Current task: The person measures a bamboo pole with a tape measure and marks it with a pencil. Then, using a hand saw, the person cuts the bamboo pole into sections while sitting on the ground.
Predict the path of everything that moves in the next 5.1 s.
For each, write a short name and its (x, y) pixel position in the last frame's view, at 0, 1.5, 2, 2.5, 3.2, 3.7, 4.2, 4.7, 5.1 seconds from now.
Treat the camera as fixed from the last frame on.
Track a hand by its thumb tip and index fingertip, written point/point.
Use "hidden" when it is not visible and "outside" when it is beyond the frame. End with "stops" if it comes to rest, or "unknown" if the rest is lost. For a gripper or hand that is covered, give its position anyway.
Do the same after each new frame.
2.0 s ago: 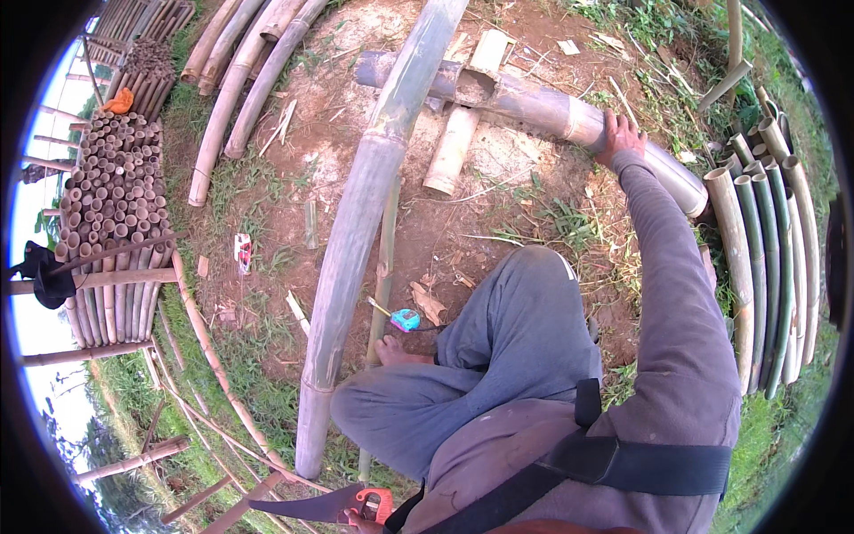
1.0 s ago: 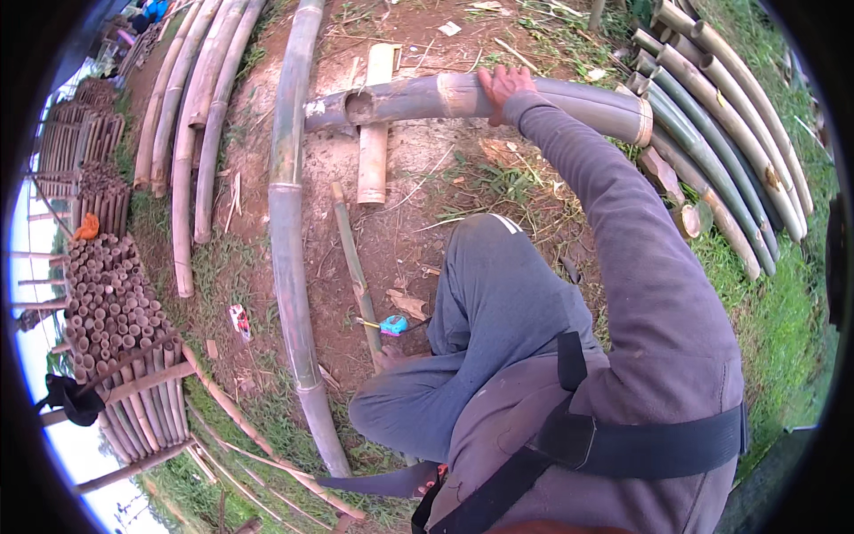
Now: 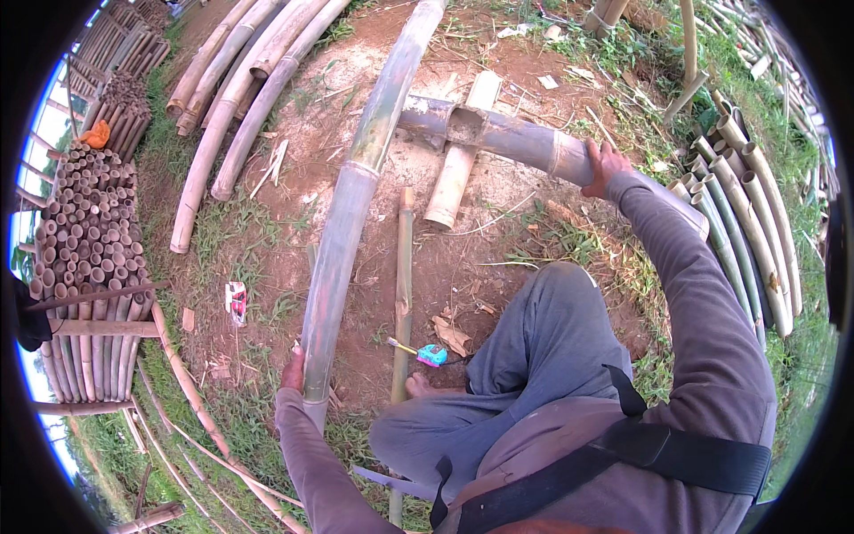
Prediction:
long thick bamboo pole: (354, 187) (418, 193) (419, 208) (403, 252) (354, 411) (369, 333) (368, 347) (366, 361) (356, 369)
short notched bamboo log with crosspiece: (554, 151) (522, 254) (494, 253) (486, 247) (468, 212) stops
split bamboo slat, green outside and pale inside: (402, 347) (402, 347) (402, 347) (402, 347) (402, 347) (398, 466) (345, 423) (342, 422) (347, 413)
left hand: (293, 349)/(304, 356) (310, 368)/(330, 368) (303, 379)/(323, 380) (323, 376)/(338, 381) (372, 451)/(367, 451) (398, 415)/(375, 408) (381, 440)/(359, 447) (400, 460)/(400, 458) (362, 437)/(346, 432)
right hand: (585, 193)/(587, 136) (568, 299)/(572, 270) (567, 334)/(569, 296) (571, 330)/(566, 305) (592, 204)/(585, 198) (405, 336)/(349, 323) (407, 331)/(352, 320) stops

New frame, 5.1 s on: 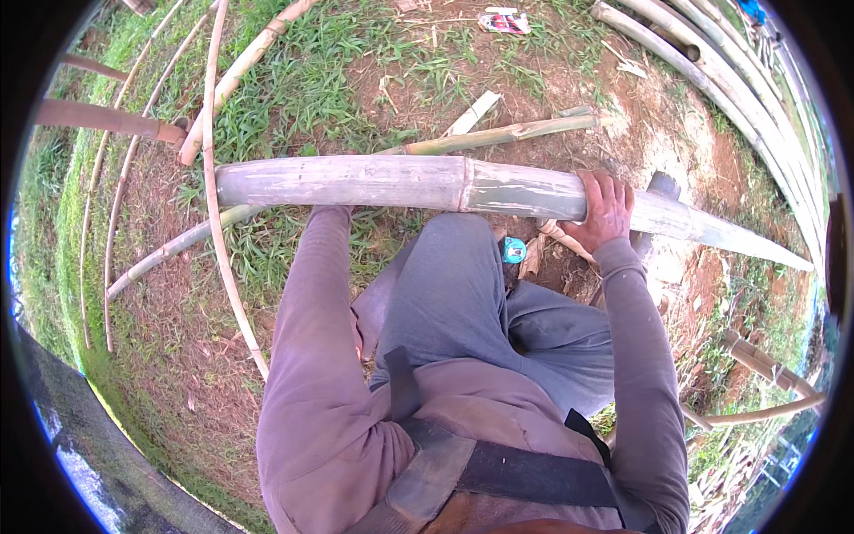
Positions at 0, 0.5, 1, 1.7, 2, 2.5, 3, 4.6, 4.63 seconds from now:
long thick bamboo pole: (587, 198) (613, 211) (623, 232) (560, 260) stops
split bamboo slat, green outside and pale inside: (394, 154) (367, 223) (349, 259) (347, 259) (345, 251) (327, 236) (328, 255) outside outside
thin tan bamboo strip: (212, 200) (212, 200) (212, 200) (212, 200) (206, 207) (150, 273) (62, 323) (219, 385) (219, 385)
left hand: (356, 177)/(355, 157) (332, 235)/(337, 207) (303, 256)/(314, 239) (274, 255)/(239, 238) (238, 287)/(228, 293) (229, 365)/(239, 371) (174, 441)/(191, 446) (171, 324)/(202, 254) (157, 337)/(183, 262)
right hand: (566, 222)/(581, 171) (560, 222)/(578, 169) (584, 231)/(613, 200) (603, 230)/(618, 204) (609, 209)/(630, 180) (628, 209)/(647, 186) (609, 196)/(627, 179) (678, 243)/(699, 218) (672, 250)/(692, 223)

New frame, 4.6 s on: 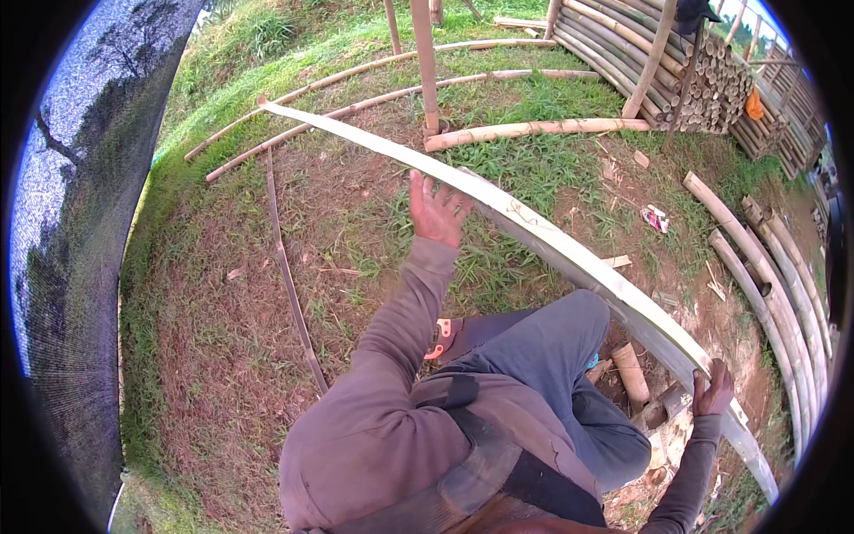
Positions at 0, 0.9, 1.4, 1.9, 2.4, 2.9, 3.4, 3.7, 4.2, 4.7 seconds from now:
long thick bamboo pole: (640, 327) (640, 327) (640, 327) (699, 372) (699, 378) (688, 360) (647, 342) (648, 338) (625, 331) (645, 343)
short notched bamboo log with crosspiece: (657, 414) (657, 414) (645, 428) (623, 431) (629, 434) (643, 409) (645, 388) stops
split bamboo slat, green outside and pale inside: (514, 211) (251, 243) (218, 240) stops
left hand: (411, 172)/(433, 174) (247, 319)/(228, 322) (570, 262)/(576, 243) (641, 325)/(652, 303) (650, 340)/(652, 328) (625, 313)/(635, 294) (568, 294)/(583, 268) (581, 302)/(599, 273) (535, 268)/(563, 239) (433, 238)/(441, 206)
right hand: (698, 373)/(716, 359) (674, 391)/(687, 385) (581, 483)/(583, 484) (550, 473)/(562, 479) (514, 483)/(535, 499) (564, 453)/(595, 462) (623, 465)/(615, 468) (700, 417)/(682, 424) (697, 373)/(687, 373) (613, 281)/(603, 294)

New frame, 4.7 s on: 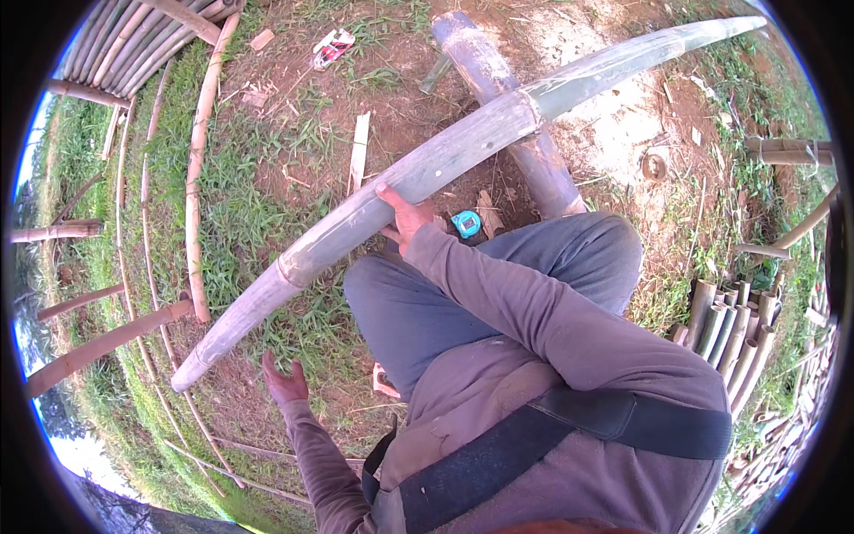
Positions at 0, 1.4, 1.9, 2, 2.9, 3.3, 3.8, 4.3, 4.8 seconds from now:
long thick bamboo pole: (487, 131) (362, 180) stops
thin tan bamboo strip: (274, 454) (342, 459) (337, 463) (326, 464) (232, 512) outside hidden outside (293, 394)
left hand: (297, 364)/(265, 349) (425, 433)/(421, 447) (411, 441)/(414, 445) (399, 445)/(402, 450) (336, 504)/(346, 497) outside/(309, 532) (262, 498)/(256, 501) (285, 399)/(248, 395) (365, 293)/(351, 274)
right hand: (378, 185)/(395, 184) (478, 246)/(477, 231) (473, 253)/(471, 238) (475, 250)/(474, 235) (461, 254)/(461, 235) (459, 254)/(458, 231) (447, 242)/(450, 201) (567, 163)/(571, 155) (468, 242)/(462, 224)

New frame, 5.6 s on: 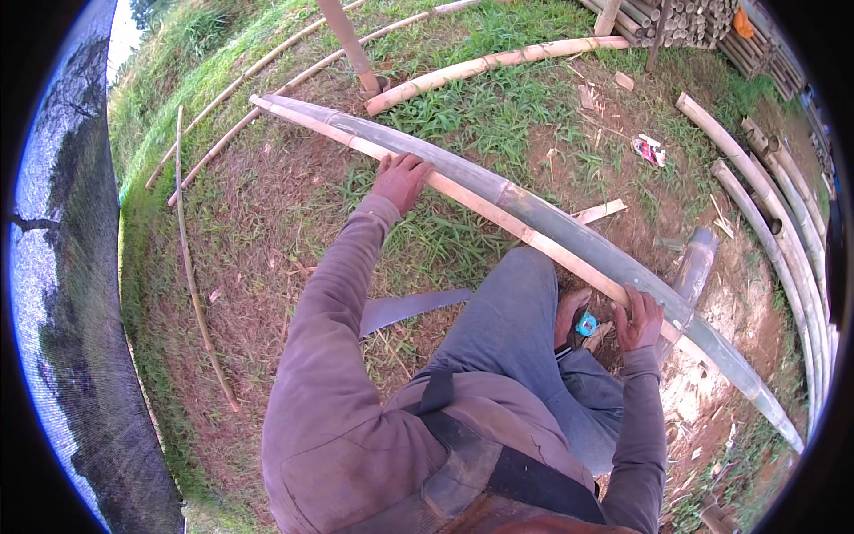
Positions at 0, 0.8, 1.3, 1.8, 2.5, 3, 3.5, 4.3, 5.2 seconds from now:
hand saw with orange handle: (394, 310) (394, 310) (394, 310) (394, 310) (402, 307) (436, 284) (605, 287) (618, 285) (737, 370)
thin tan bamboo strip: (500, 218) (585, 247) (571, 243) (555, 233) (577, 244) (575, 236) (594, 245) (607, 252) (602, 242)
left hand: (421, 186)/(430, 167) (481, 199)/(497, 176) (548, 234)/(560, 221) (554, 242)/(568, 229) (406, 303)/(404, 281) (425, 228)/(420, 233) (591, 188)/(587, 190) (596, 193)/(587, 186) (613, 257)/(619, 246)
right hand: (616, 308)/(628, 285) (606, 274)/(617, 259) (603, 271)/(617, 257) (592, 287)/(608, 265) (590, 291)/(609, 257) (600, 276)/(612, 257) (615, 272)/(616, 259) (545, 335)/(571, 325) (674, 398)/(683, 392)

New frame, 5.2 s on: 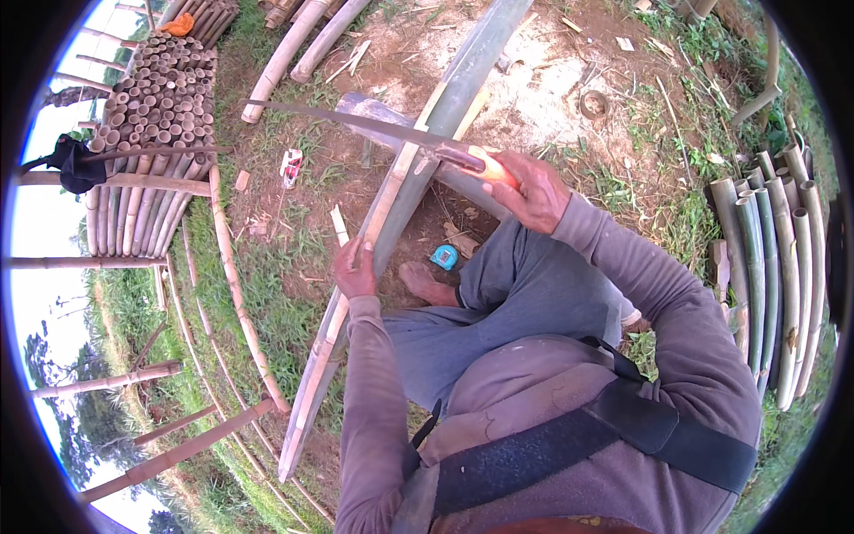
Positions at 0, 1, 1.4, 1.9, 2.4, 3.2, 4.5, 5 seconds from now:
hand saw with orange handle: (400, 133) (475, 118) (463, 135) (489, 147) (531, 179) (527, 180) (602, 159) (605, 165)
thin tan bamboo strip: (360, 247) (378, 216) (375, 221) (375, 225) (372, 228) (369, 228) (355, 341) (361, 416)
left hand: (365, 246)/(355, 238) (425, 140)/(410, 133) (426, 144)/(414, 137) (428, 141)/(411, 136) (429, 139)/(415, 136) (429, 139)/(413, 135) (396, 250)/(378, 230) (365, 376)/(348, 367)
right hand: (487, 190)/(489, 163) (530, 156)/(545, 157) (535, 176)/(539, 177) (572, 199)/(577, 196) (615, 231)/(621, 229) (615, 222)/(620, 220) (658, 233)/(651, 238) (653, 236)/(647, 220)

